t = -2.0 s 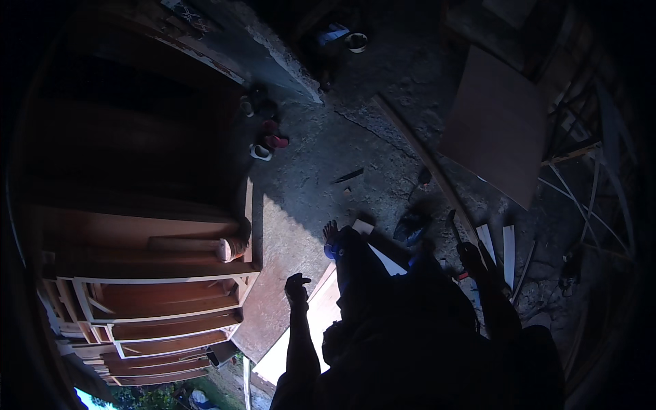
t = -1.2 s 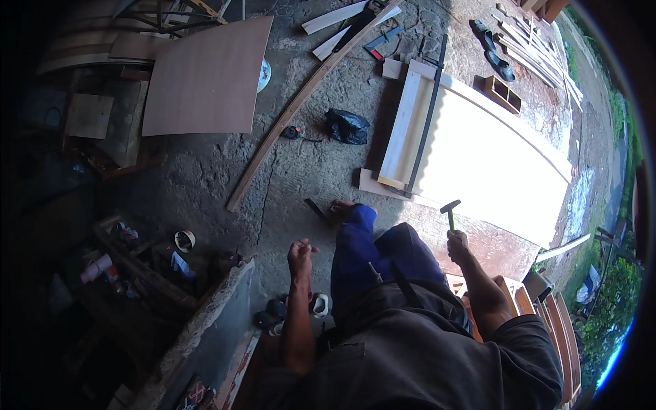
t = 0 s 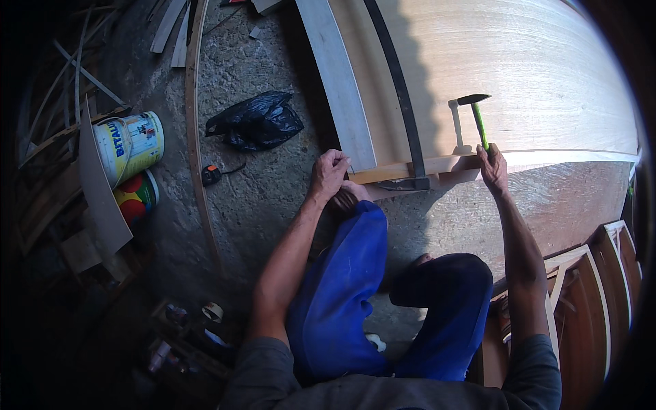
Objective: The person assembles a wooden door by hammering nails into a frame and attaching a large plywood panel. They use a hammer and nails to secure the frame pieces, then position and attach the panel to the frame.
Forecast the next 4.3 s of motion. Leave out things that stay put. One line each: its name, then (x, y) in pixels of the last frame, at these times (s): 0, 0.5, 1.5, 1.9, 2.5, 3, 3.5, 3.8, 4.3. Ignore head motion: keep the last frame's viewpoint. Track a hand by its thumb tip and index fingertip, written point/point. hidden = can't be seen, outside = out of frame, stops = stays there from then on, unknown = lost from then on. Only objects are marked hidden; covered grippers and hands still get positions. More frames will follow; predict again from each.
green-handled hammer: (478, 117) (488, 112) (487, 112) (489, 110) (394, 131) (362, 153) (363, 150) (355, 137) (355, 149)
small metal nail: (351, 168) (354, 165) (355, 167) (357, 167) (354, 160) (353, 158) (356, 156) (353, 153) hidden
right hand: (477, 145)/(484, 154) (482, 142)/(486, 149) (482, 139)/(488, 150) (484, 139)/(487, 147) (416, 174)/(418, 162) (405, 193)/(385, 157) (409, 187)/(384, 156) (404, 181)/(382, 149) (401, 177)/(378, 151)

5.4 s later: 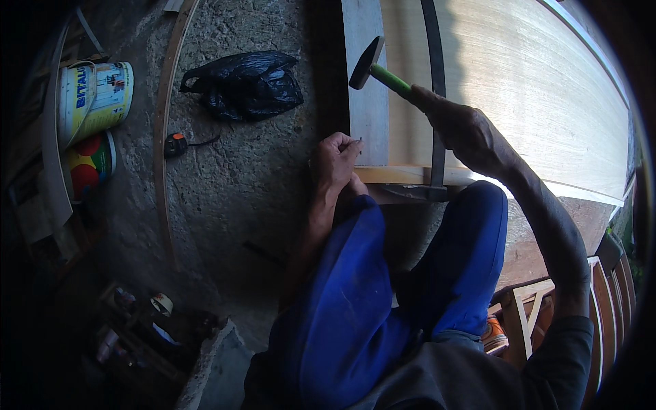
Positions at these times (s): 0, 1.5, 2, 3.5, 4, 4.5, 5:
green-handled hammer: (384, 77) (381, 124) (414, 18) (386, 125) (417, 57) (390, 92) (385, 150)
left hand: (356, 143)/(350, 149) (347, 153)/(345, 154) (351, 161)/(350, 160) (331, 162)/(352, 161) (333, 165)/(353, 164) (328, 169)/(347, 164) (331, 162)/(351, 161)
right hand: (428, 121)/(407, 96) (426, 150)/(408, 122) (446, 95)/(437, 71) (435, 152)/(413, 119) (434, 147)/(418, 108) (436, 142)/(425, 103) (429, 164)/(410, 129)

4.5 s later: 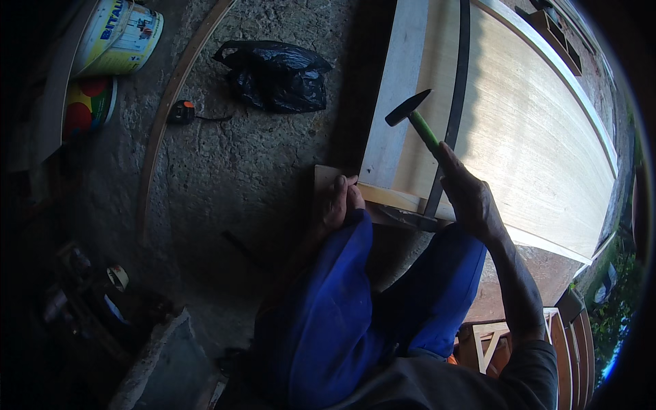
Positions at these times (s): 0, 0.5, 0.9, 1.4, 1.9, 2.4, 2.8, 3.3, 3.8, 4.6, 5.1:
green-handled hammer: (420, 124) (399, 174) (407, 140) (395, 166) (435, 119) (432, 150) (413, 171) (415, 146) (401, 187) (404, 176) (387, 191)
left hand: (339, 177)/(352, 178) (343, 172)/(357, 176) (343, 175)/(356, 179) (343, 176)/(357, 180) (339, 177)/(353, 180) (370, 137)/(362, 148) (380, 147)/(366, 152) (375, 144)/(371, 152) (384, 145)/(378, 150) (374, 141)/(371, 145) (373, 137)/(369, 141)
right hand: (448, 179)/(448, 142) (435, 197)/(428, 161) (445, 187)/(440, 148) (436, 203)/(431, 167) (440, 192)/(443, 150) (433, 205)/(445, 170) (422, 221)/(428, 193) (436, 207)/(436, 171) (438, 218)/(435, 185) (429, 229)/(423, 198) (424, 234)/(409, 207)

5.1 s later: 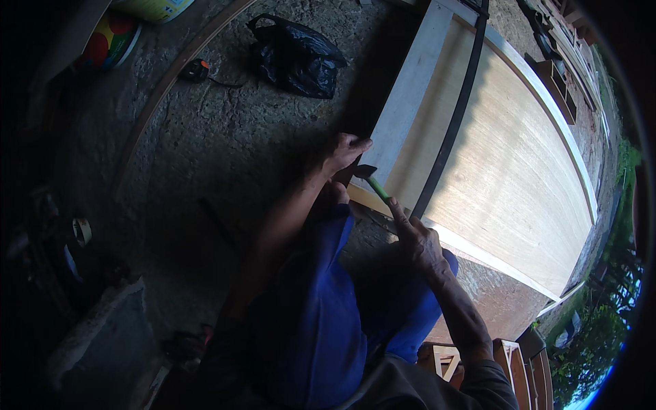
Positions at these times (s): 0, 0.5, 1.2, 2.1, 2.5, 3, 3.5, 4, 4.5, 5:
green-handled hammer: (374, 183) (393, 190) (425, 175) (416, 203) (415, 197) (412, 198) (420, 193) (414, 196) (424, 191) (435, 174)
small metal nail: hidden hidden (375, 153) (362, 189) (363, 187) (361, 188) (361, 189) (361, 190) (366, 184) (366, 183)
left hand: (368, 135)/(362, 140) (369, 140)/(362, 148) (379, 152)/(386, 142) (376, 186)/(368, 189) (377, 183)/(369, 185) (375, 182)/(368, 182) (376, 183)/(369, 182) (373, 185)/(368, 184) (373, 189)/(369, 177) (372, 185)/(365, 180)
right hand: (402, 233)/(393, 201) (403, 242)/(407, 211) (409, 229)/(424, 201) (407, 251)/(427, 222) (402, 249)/(420, 221) (399, 247)/(418, 219) (410, 243)/(426, 216) (410, 244)/(424, 214) (416, 242)/(429, 213) (432, 226)/(440, 196)

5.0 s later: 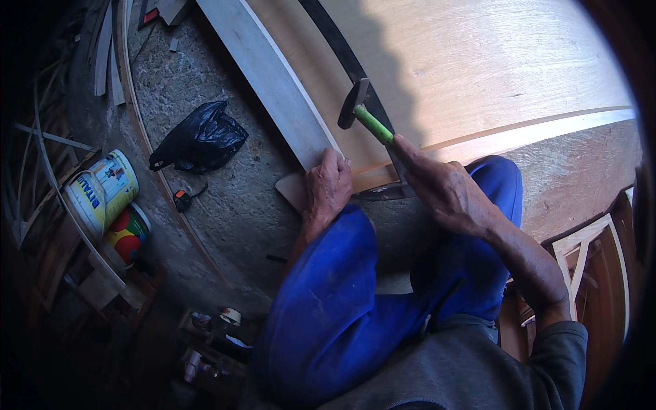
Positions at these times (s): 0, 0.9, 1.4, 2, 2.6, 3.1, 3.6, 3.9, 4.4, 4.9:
green-handled hammer: (369, 120) (370, 135) (445, 40) (387, 95) (371, 142) (379, 134) (368, 144) (319, 130) (281, 224) (270, 235)
left hand: (349, 161)/(338, 165) (341, 179)/(305, 140) (340, 180)/(304, 143) (341, 180)/(304, 143) (339, 182)/(304, 144) (342, 183)/(306, 144) (343, 179)/(307, 142) (330, 169)/(300, 144) (257, 207)/(260, 210) (274, 223)/(261, 223)
right hand: (413, 181)/(401, 134) (418, 180)/(406, 135) (441, 153)/(449, 89) (424, 177)/(421, 118) (415, 203)/(405, 149) (413, 206)/(408, 153) (409, 194)/(395, 145) (355, 183)/(347, 136) (394, 143)/(391, 115) (402, 122)/(403, 117)

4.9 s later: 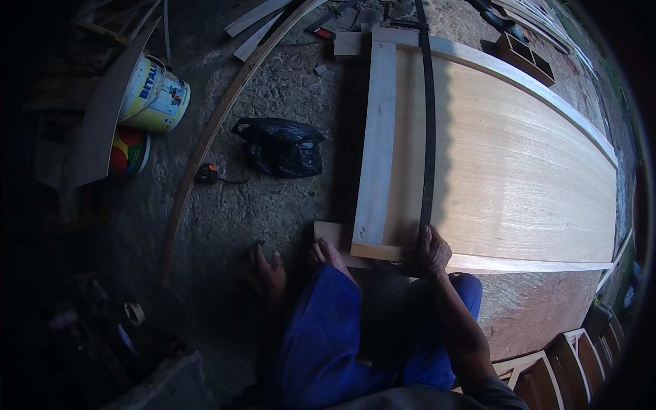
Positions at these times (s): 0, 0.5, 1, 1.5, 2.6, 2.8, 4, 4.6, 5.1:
left hand: (275, 254)/(262, 246) (274, 365)/(286, 324) (285, 330)/(297, 318) (273, 327)/(291, 257) (603, 162)/(598, 182) (563, 35)/(564, 57) (422, 51)/(416, 43) (432, 61)/(424, 53) (425, 55)/(419, 48)
right hand: (426, 229)/(424, 228) (421, 232)/(421, 242) (411, 236)/(421, 226) (449, 395)/(444, 396) outside outside (385, 31)/(387, 38) (404, 41)/(396, 52) (396, 38)/(384, 43)

